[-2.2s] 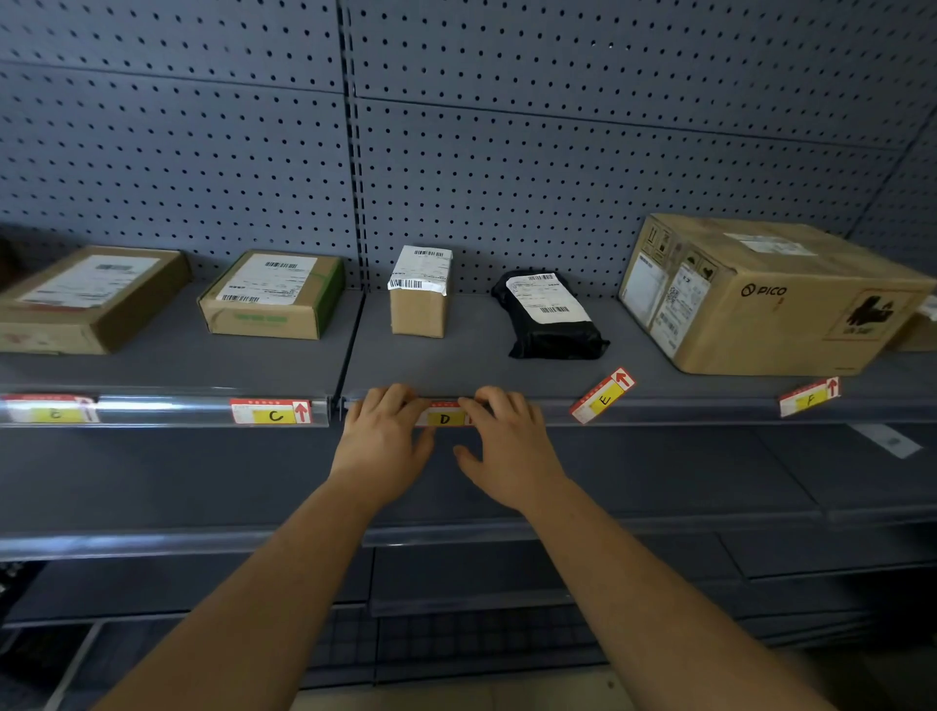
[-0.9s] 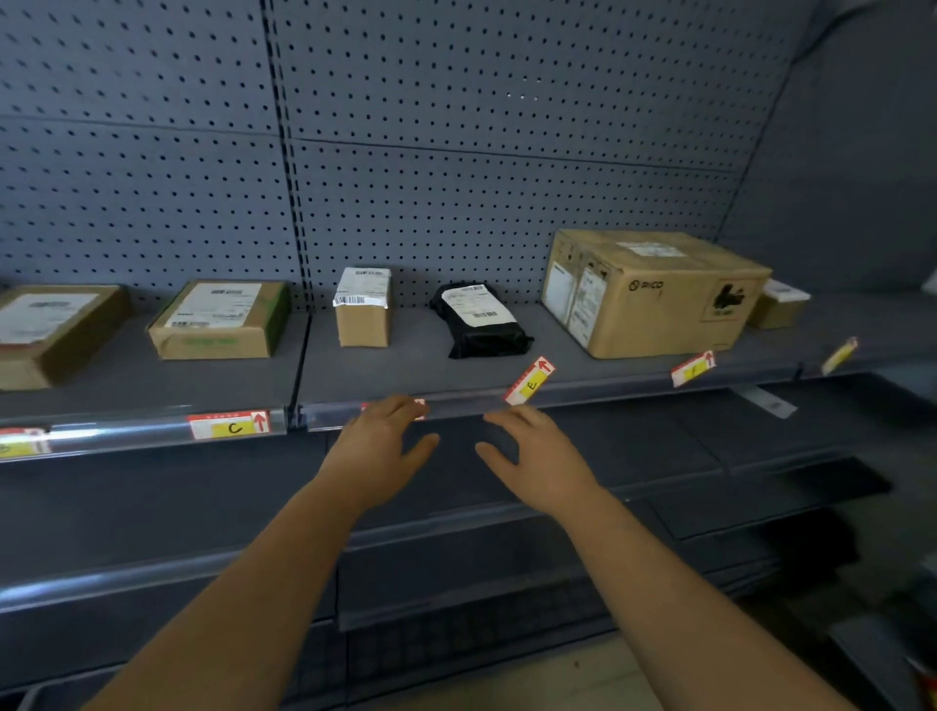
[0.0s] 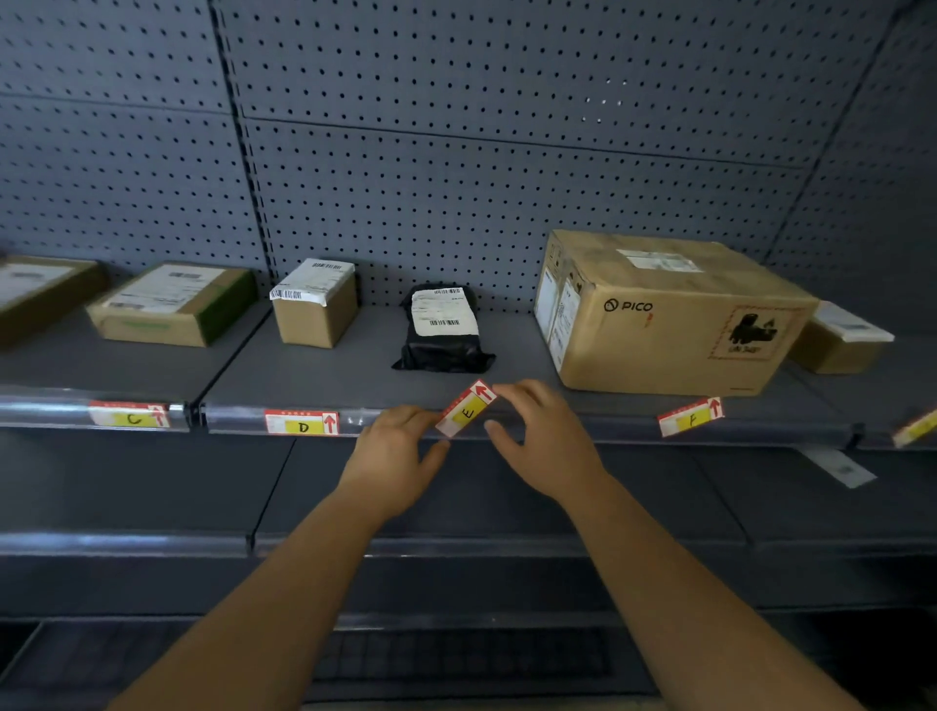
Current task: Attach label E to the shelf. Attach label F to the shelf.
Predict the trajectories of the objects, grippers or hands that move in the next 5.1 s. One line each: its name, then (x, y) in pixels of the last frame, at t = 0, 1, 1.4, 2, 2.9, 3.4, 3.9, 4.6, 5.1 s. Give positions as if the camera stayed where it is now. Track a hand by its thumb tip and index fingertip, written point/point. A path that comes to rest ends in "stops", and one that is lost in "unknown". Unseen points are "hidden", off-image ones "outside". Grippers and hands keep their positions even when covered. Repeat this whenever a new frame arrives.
red and yellow label E: (466, 409) (474, 423) stops
left hand: (443, 441)/(442, 412) (454, 431)/(450, 408) (456, 438)/(453, 413) (461, 439)/(458, 417) (469, 450)/(464, 415) (533, 524)/(525, 481) (666, 516)/(647, 476) (688, 454)/(668, 422) (688, 439)/(672, 411)
right hand: (491, 422)/(493, 387) (496, 440)/(501, 401) (488, 449)/(491, 411) (487, 449)/(491, 415) (499, 454)/(505, 414) (600, 535)/(604, 493) (729, 527)/(724, 487) (731, 443)/(724, 410) (721, 435)/(717, 394)

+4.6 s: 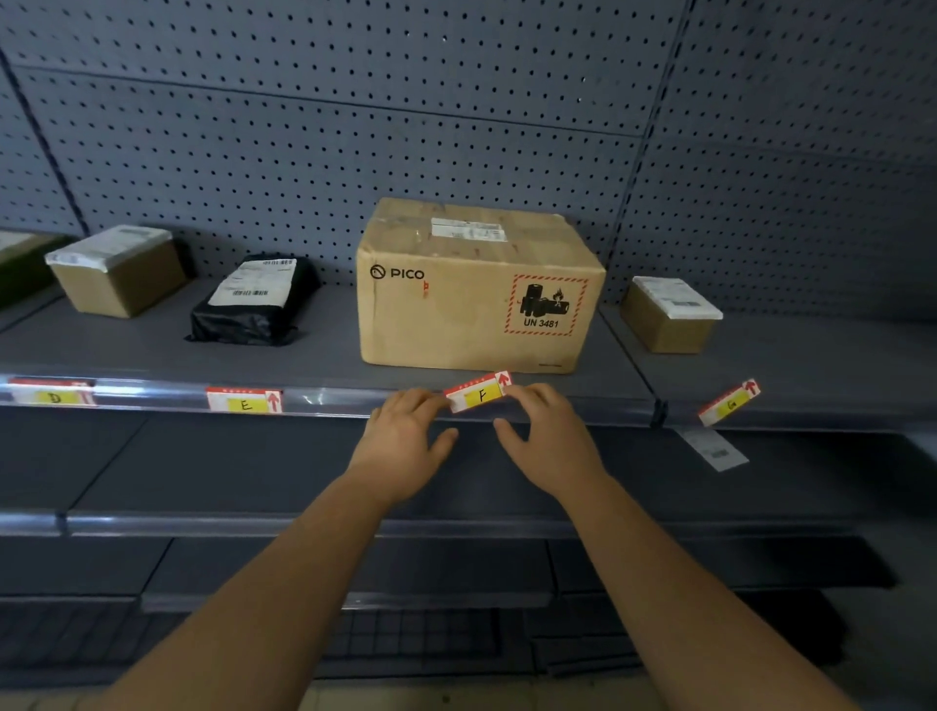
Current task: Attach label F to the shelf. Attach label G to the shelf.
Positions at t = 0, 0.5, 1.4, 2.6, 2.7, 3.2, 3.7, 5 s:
red and yellow label F: (477, 391) (482, 394) (485, 404) stops
left hand: (452, 429)/(445, 396) (463, 415)/(457, 386) (471, 416)/(464, 388) (469, 419)/(466, 398) (468, 420)/(465, 400) (471, 426)/(469, 398) (550, 478)/(546, 443) (725, 429)/(715, 403)
right hand: (498, 419)/(504, 385) (496, 411)/(503, 368) (500, 424)/(506, 390) (499, 427)/(508, 397) (499, 430)/(508, 402) (506, 428)/(516, 397) (607, 498)/(620, 469) (764, 420)/(766, 387)

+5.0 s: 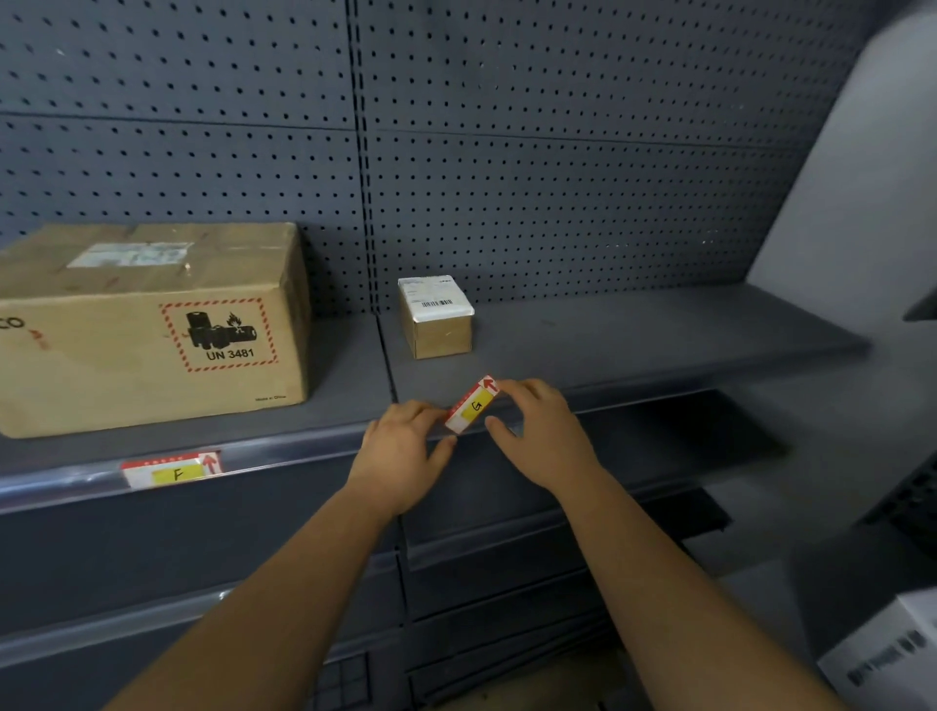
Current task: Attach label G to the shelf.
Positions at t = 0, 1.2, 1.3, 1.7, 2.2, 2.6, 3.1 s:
red and yellow label G: (471, 405) (487, 414) stops
left hand: (451, 437)/(448, 408) (474, 431)/(463, 404) (474, 430)/(463, 404) (473, 429)/(463, 404) (473, 432)/(463, 407) (472, 434)/(463, 407) (450, 442)/(443, 409)
right hand: (490, 419)/(496, 382) (496, 439)/(503, 395) (494, 440)/(501, 395) (494, 439)/(501, 395) (492, 445)/(501, 400) (489, 445)/(501, 399) (493, 440)/(498, 407)

